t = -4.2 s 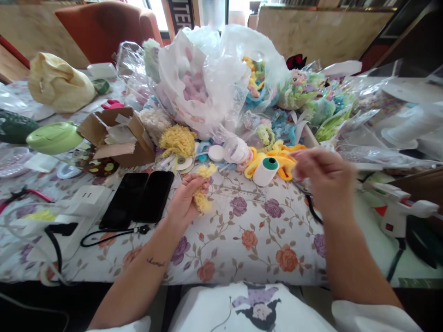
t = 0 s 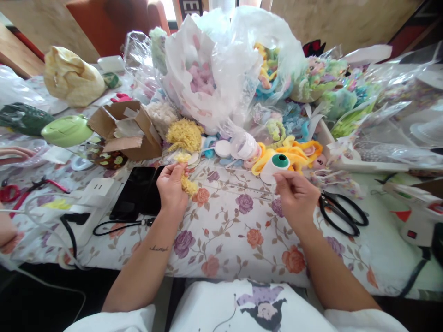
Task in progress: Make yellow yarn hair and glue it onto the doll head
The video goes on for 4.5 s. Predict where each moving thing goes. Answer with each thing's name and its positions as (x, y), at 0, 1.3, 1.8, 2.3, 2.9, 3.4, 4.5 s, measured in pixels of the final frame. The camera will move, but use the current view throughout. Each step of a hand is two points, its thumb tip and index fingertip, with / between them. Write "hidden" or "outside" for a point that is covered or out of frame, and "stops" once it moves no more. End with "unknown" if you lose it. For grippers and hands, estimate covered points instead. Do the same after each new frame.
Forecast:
fluffy yellow yarn strip: (186, 180) (221, 193) (215, 186) (218, 189) (227, 194) (232, 195) (223, 191)
left hand: (187, 165)/(183, 169) (226, 184)/(221, 186) (220, 179)/(211, 180) (224, 181)/(218, 179) (232, 188)/(229, 191) (236, 195)/(235, 195) (228, 182)/(225, 191)
right hand: (276, 179)/(271, 179) (241, 203)/(228, 200) (247, 188)/(239, 188) (250, 221)/(237, 203) (232, 208)/(237, 186) (233, 209)/(235, 180) (237, 209)/(229, 194)

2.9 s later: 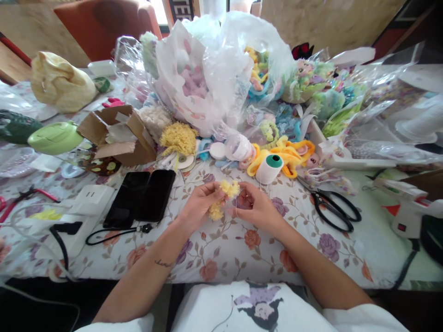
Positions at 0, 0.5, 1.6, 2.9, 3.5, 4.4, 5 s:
fluffy yellow yarn strip: (223, 196) (228, 197) (218, 193) (182, 183) (217, 201) (215, 194) (227, 201)
left hand: (227, 190)/(225, 193) (232, 197)/(231, 197) (223, 184)/(220, 193) (182, 167)/(178, 172) (222, 195)/(227, 198) (221, 183)/(219, 188) (232, 197)/(231, 199)
right hand: (228, 209)/(233, 187) (230, 211)/(230, 182) (234, 210)/(225, 196) (273, 180)/(271, 183) (251, 191)/(239, 176) (248, 218)/(237, 210) (232, 209)/(235, 196)

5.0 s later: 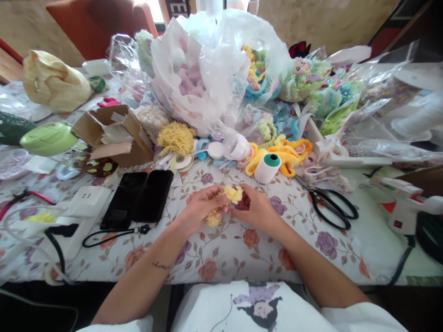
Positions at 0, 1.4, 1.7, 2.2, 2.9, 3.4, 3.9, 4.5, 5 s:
fluffy yellow yarn strip: (225, 201) (212, 193) (202, 189) (179, 184) (202, 199) (210, 197) (203, 199) (201, 193) (205, 192)
left hand: (230, 196)/(229, 198) (213, 180)/(208, 184) (202, 174)/(195, 178) (178, 168)/(171, 171) (212, 185)/(211, 183) (217, 185)/(214, 187) (215, 182)/(210, 190) (205, 174)/(207, 175) (201, 178)/(205, 172)
right hand: (231, 209)/(233, 195) (237, 207)/(226, 194) (241, 199)/(234, 194) (260, 186)/(256, 189) (289, 182)/(286, 183) (297, 179)/(293, 181) (294, 182)/(292, 182) (288, 182)/(285, 182) (288, 182)/(285, 184)

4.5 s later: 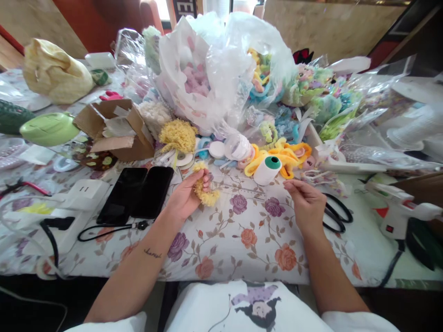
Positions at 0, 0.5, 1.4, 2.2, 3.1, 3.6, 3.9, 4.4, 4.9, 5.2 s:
fluffy yellow yarn strip: (202, 191) (203, 191) (214, 192) (214, 193) (212, 191) (212, 192) (212, 191) (212, 192) (213, 194) (204, 185)
black scissors: (334, 210) (334, 210) (322, 204) (291, 220) (244, 215) (243, 216) (244, 215) (243, 217) (243, 218) (276, 225)
left hand: (206, 172)/(208, 173) (202, 176)/(207, 170) (212, 178)/(213, 177) (207, 181)/(213, 180) (207, 181)/(214, 180) (207, 183)/(214, 179) (207, 184)/(213, 180) (208, 184)/(214, 181) (208, 184)/(214, 182) (199, 171)/(199, 172)
right hand: (287, 184)/(284, 184) (287, 185)/(284, 186) (318, 208)/(324, 205) (306, 238)/(284, 228) (245, 234)/(249, 229) (244, 237)/(248, 231) (244, 235)/(248, 231) (245, 235)/(247, 231) (245, 232)/(248, 235) (267, 231)/(273, 227)

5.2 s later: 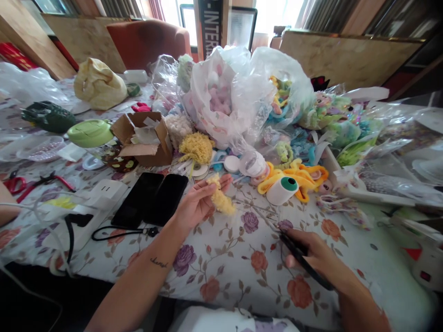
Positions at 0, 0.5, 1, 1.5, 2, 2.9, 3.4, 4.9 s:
fluffy yellow yarn strip: (220, 198) (220, 194) (238, 225) (239, 238) stops
black scissors: (298, 254) (340, 236) (360, 247) stops
white thread spool with green core: (283, 190) (283, 190) (284, 189) (271, 217) (297, 186) (315, 218) (291, 211) (106, 154)
left hand: (218, 184)/(218, 186) (213, 179)/(218, 175) (232, 247)/(243, 226) (261, 233)/(263, 192) (242, 190)/(244, 178) (262, 187)/(257, 201) (268, 197)/(261, 210) (131, 161)/(101, 153)
right hand: (283, 257)/(289, 254) (340, 236)/(338, 228) (280, 192)/(283, 176) (272, 229)/(264, 206) (296, 192)/(296, 173) (329, 207)/(306, 179) (296, 206)/(296, 183) (300, 210)/(293, 203)

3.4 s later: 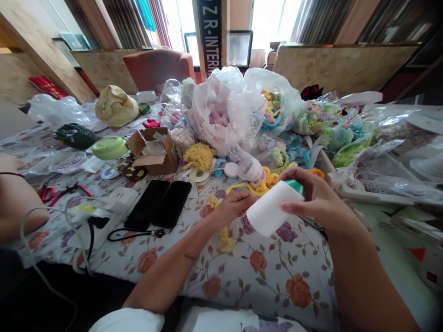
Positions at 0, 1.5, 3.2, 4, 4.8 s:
white thread spool with green core: (275, 207) (122, 164) (143, 177) (143, 173) (149, 174)
left hand: (259, 197)/(255, 209) (142, 170)/(118, 164) (153, 185)/(139, 185) (153, 174)/(130, 172) (195, 213)/(201, 199)
right hand: (280, 202)/(281, 183) (291, 209)/(287, 204) (283, 212)/(279, 211) (270, 220)/(268, 214) (275, 214)/(276, 209)

